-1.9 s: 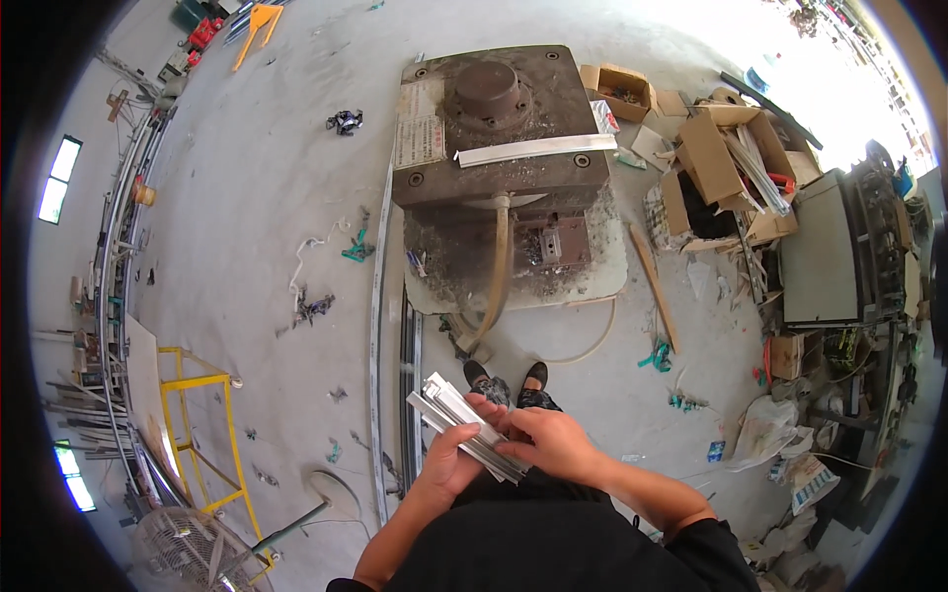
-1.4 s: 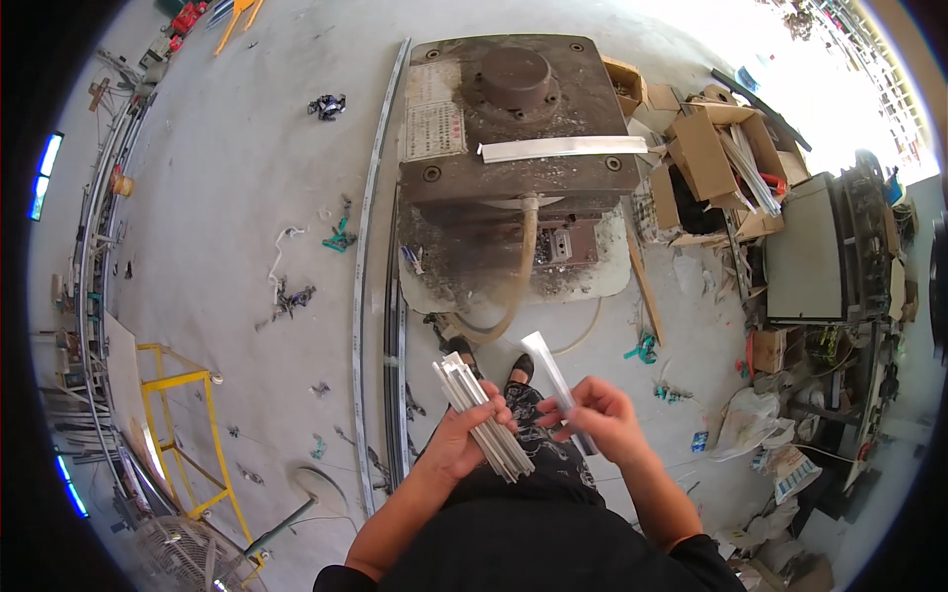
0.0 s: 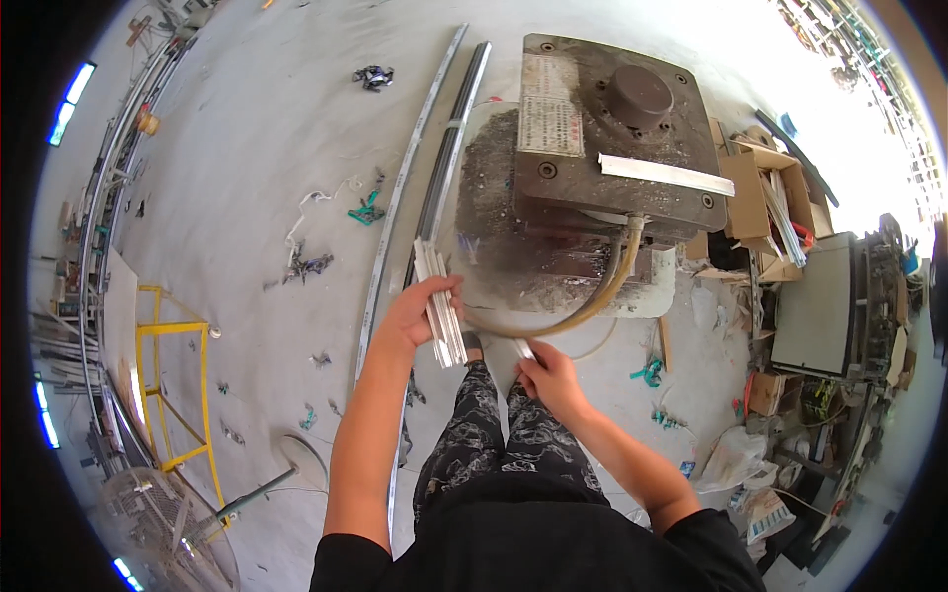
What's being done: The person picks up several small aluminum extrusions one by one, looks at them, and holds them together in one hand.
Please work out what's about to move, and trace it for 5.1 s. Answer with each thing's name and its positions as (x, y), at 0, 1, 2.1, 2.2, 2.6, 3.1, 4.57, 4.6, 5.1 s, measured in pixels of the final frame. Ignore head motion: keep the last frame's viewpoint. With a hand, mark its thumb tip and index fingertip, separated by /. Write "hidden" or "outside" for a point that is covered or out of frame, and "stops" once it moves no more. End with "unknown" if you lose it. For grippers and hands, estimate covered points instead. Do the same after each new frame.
bundle of short aluminum extrusions: (440, 303) (506, 344) (427, 248) (441, 248) (450, 269) (452, 290) (442, 394) (440, 392) (406, 368)
short aluminum extrusion: (524, 352) (545, 341) (577, 314) (579, 313) (577, 295) (578, 287) (579, 281) (577, 281) (611, 372)
left hand: (448, 282)/(462, 281) (520, 363)/(514, 339) (448, 257)/(434, 251) (453, 264)/(440, 257) (467, 283)/(447, 275) (465, 304)/(450, 287) (450, 372)/(459, 365) (447, 370)/(456, 364) (418, 349)/(425, 340)
right hand: (524, 359)/(518, 343) (549, 372)/(542, 360) (579, 316)/(566, 324) (579, 315)/(565, 324) (579, 314)/(567, 322) (575, 297)/(566, 310) (573, 296)/(571, 302) (575, 297)/(574, 304) (601, 362)/(612, 344)

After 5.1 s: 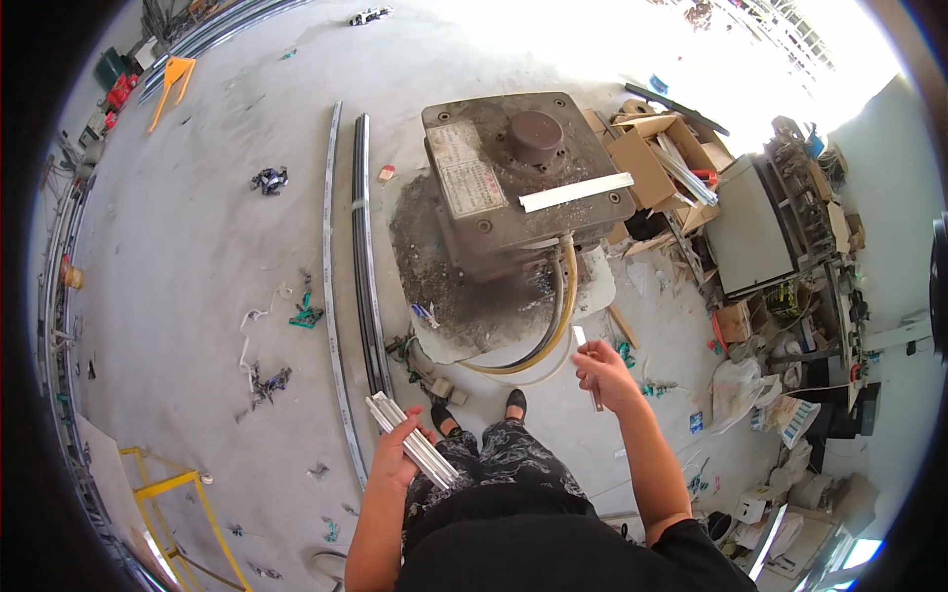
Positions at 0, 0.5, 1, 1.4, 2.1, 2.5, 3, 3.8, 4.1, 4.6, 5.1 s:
bundle of short aluminum extrusions: (412, 441) (414, 438) (422, 434) (438, 438) (463, 450) (439, 442) (444, 409) (504, 435) (474, 438) (469, 420) (477, 416)
short aluminum extrusion: (588, 367) (546, 338) (537, 309) (533, 305) (527, 323) (528, 316) (531, 310) (524, 314) (524, 315) (587, 280) (587, 280)
left hand: (415, 420)/(417, 411) (414, 417)/(418, 407) (420, 414)/(424, 406) (437, 417)/(440, 409) (454, 427)/(456, 418) (421, 421)/(426, 418) (433, 392)/(439, 376) (498, 425)/(494, 408) (464, 427)/(464, 414) (467, 402)/(470, 397) (487, 398)/(483, 391)
right hand: (576, 363)/(578, 344) (548, 341)/(540, 331) (538, 326)/(539, 315) (532, 324)/(536, 319) (530, 330)/(522, 335) (532, 326)/(527, 331) (534, 324)/(530, 329) (524, 323)/(519, 325) (522, 328)/(519, 331) (601, 292)/(607, 290) (574, 408)/(572, 407)

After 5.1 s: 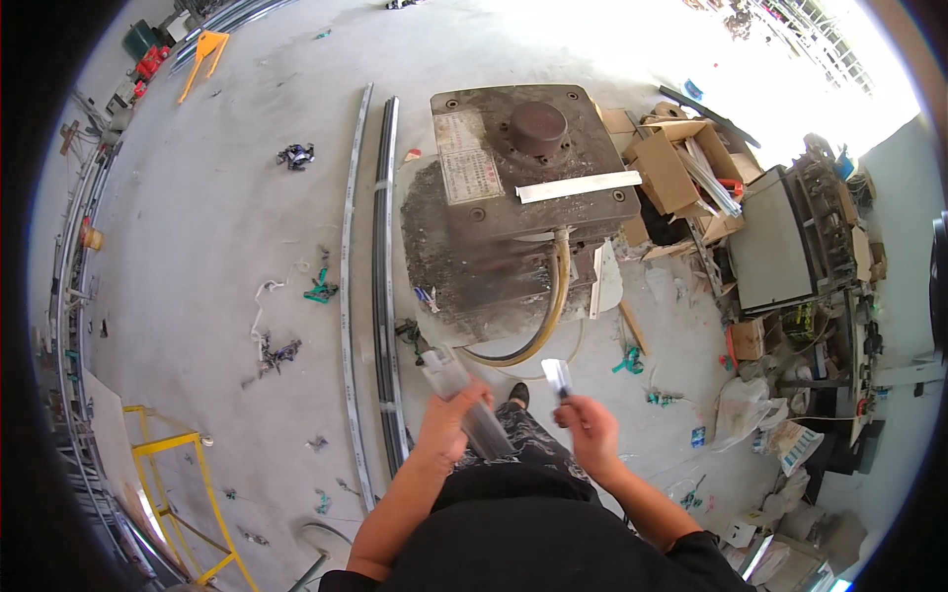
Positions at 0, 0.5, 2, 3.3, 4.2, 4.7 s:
bundle of short aluminum extrusions: (467, 404) (411, 408) (434, 389) (453, 436) (411, 412) (432, 407)
short aluminum extrusion: (563, 391) (544, 300) (526, 303) (544, 371) (545, 299) (538, 297)
left hand: (478, 387)/(475, 380) (406, 382)/(408, 386) (428, 364)/(431, 368) (447, 412)/(449, 416) (407, 390)/(411, 395) (432, 385)/(435, 386)
right hand: (566, 409)/(563, 407) (555, 316)/(554, 326) (528, 307)/(524, 315) (541, 359)/(541, 365) (555, 319)/(556, 301) (531, 302)/(534, 303)

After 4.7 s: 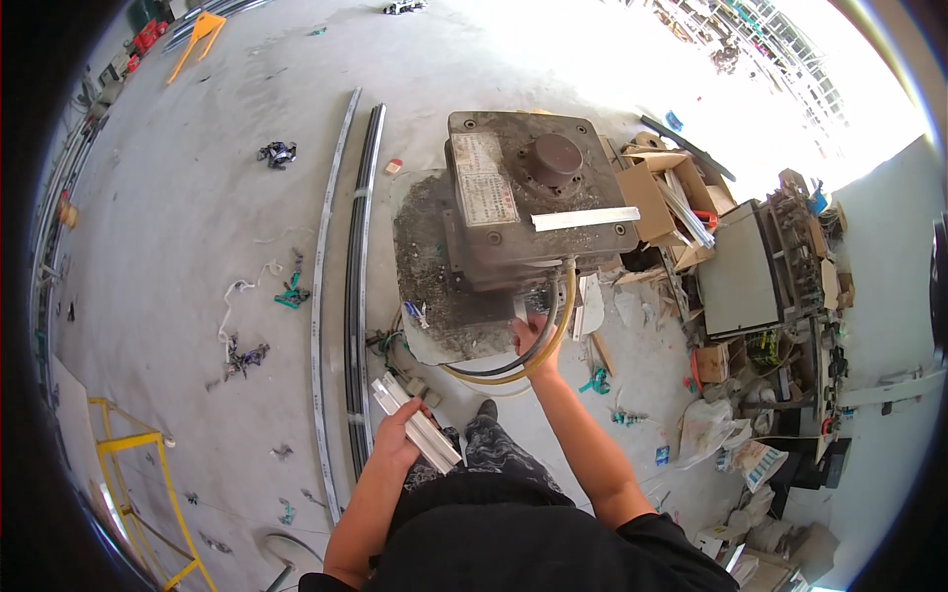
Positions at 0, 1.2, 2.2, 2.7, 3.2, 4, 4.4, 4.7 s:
bundle of short aluminum extrusions: (416, 423) (527, 419) (510, 403) (501, 414) (451, 420) (307, 460) (309, 454) (325, 419)
short aluminum extrusion: (521, 318) (516, 330) (537, 323) (518, 321) (521, 325) (527, 480) (538, 456) (536, 444)
left hand: (417, 402)/(419, 402) (549, 414)/(539, 411) (530, 399)/(517, 375) (523, 402)/(509, 395) (467, 410)/(459, 400) (310, 443)/(309, 434) (313, 439)/(313, 433) (334, 405)/(335, 398)
right hand: (514, 322)/(517, 324) (518, 345)/(509, 351) (538, 339)/(531, 338) (522, 345)/(512, 344) (524, 348)/(517, 351) (526, 494)/(525, 496) (537, 471)/(535, 475) (537, 465)/(535, 466)

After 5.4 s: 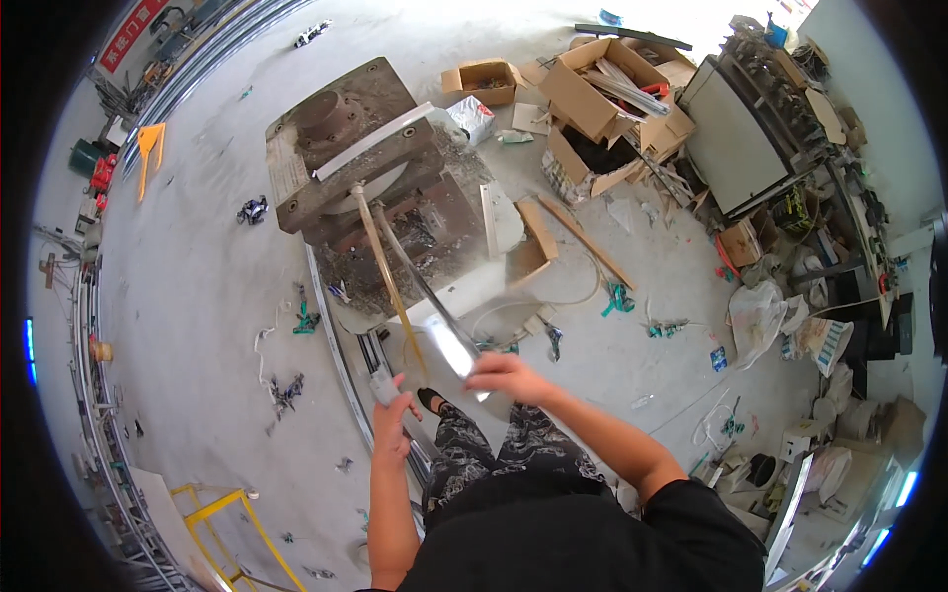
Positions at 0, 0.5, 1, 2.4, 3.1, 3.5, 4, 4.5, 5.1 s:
bundle of short aluminum extrusions: (390, 400) (441, 362) (472, 340) (555, 343) (583, 284) (560, 204) (551, 223) (549, 245) (533, 253)
short aluminum extrusion: (456, 355) (536, 227) (514, 262) (708, 428) (628, 356) (626, 300) (619, 440) (589, 414) (633, 341)
pair of yellow and black air hoses: (422, 303) (429, 277) (434, 279) (667, 328) (519, 235) (485, 188) (474, 210) (474, 223) (453, 238)
small metal foot pedal valve: (533, 326) (533, 326) (533, 326) hidden (613, 423) (507, 363) stops
left hand: (405, 395)/(399, 380) (460, 357)/(449, 349) (480, 350)/(468, 314) (558, 329)/(558, 310) (604, 236)/(609, 225) (558, 152)/(559, 157) (540, 171)/(538, 178) (553, 195)/(550, 203) (523, 203)/(521, 211)
right hand: (475, 383)/(470, 382) (576, 244)/(571, 237) (551, 266)/(551, 261) (703, 445)/(692, 452) (617, 355)/(605, 360) (615, 304)/(610, 305) (613, 446)/(604, 448) (586, 427)/(577, 436) (632, 363)/(625, 375)

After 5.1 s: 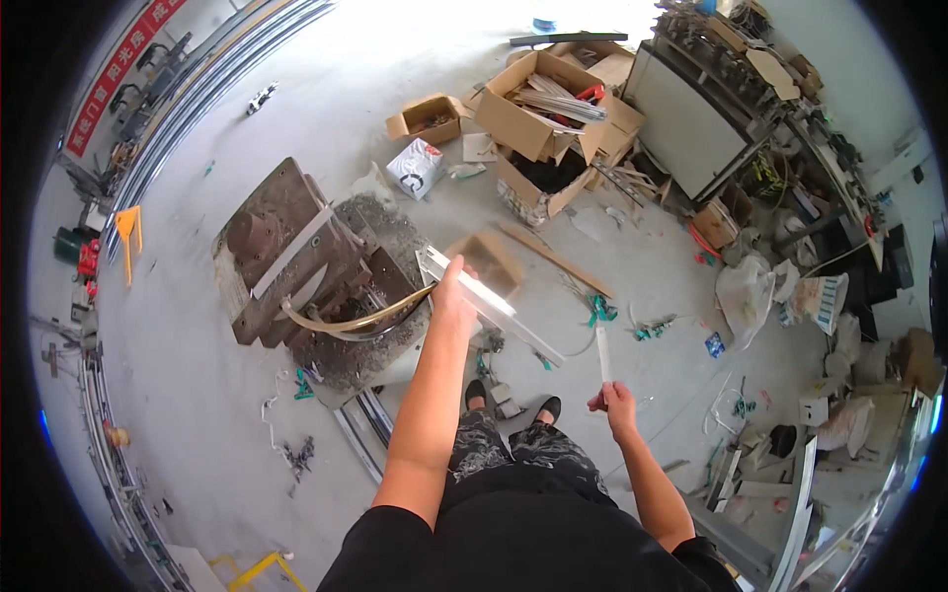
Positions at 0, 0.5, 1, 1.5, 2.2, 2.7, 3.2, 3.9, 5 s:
bundle of short aluminum extrusions: (483, 302) (498, 363) (452, 432) (370, 438) (373, 461) (357, 457) (340, 457) (321, 439) (424, 462)
short aluminum extrusion: (604, 364) (554, 330) (376, 362) (352, 405) (403, 345) (395, 401) (409, 423) hidden hidden
pair of yellow and black air hoses: (397, 309) (395, 335) (389, 333) (374, 355) stops
left hand: (464, 255)/(464, 263) (505, 321)/(504, 335) (491, 392)/(497, 390) (415, 455)/(418, 437) (386, 461)/(384, 459) (368, 449)/(367, 448) (345, 434)/(346, 434) (307, 417)/(315, 417) (427, 444)/(432, 438)
right hand: (607, 386)/(602, 398) (563, 370)/(555, 381) (382, 394)/(383, 384) (371, 425)/(368, 417) (422, 372)/(431, 383) (418, 394)/(415, 388) (434, 403)/(430, 401) (452, 293)/(459, 285) (442, 486)/(451, 464)

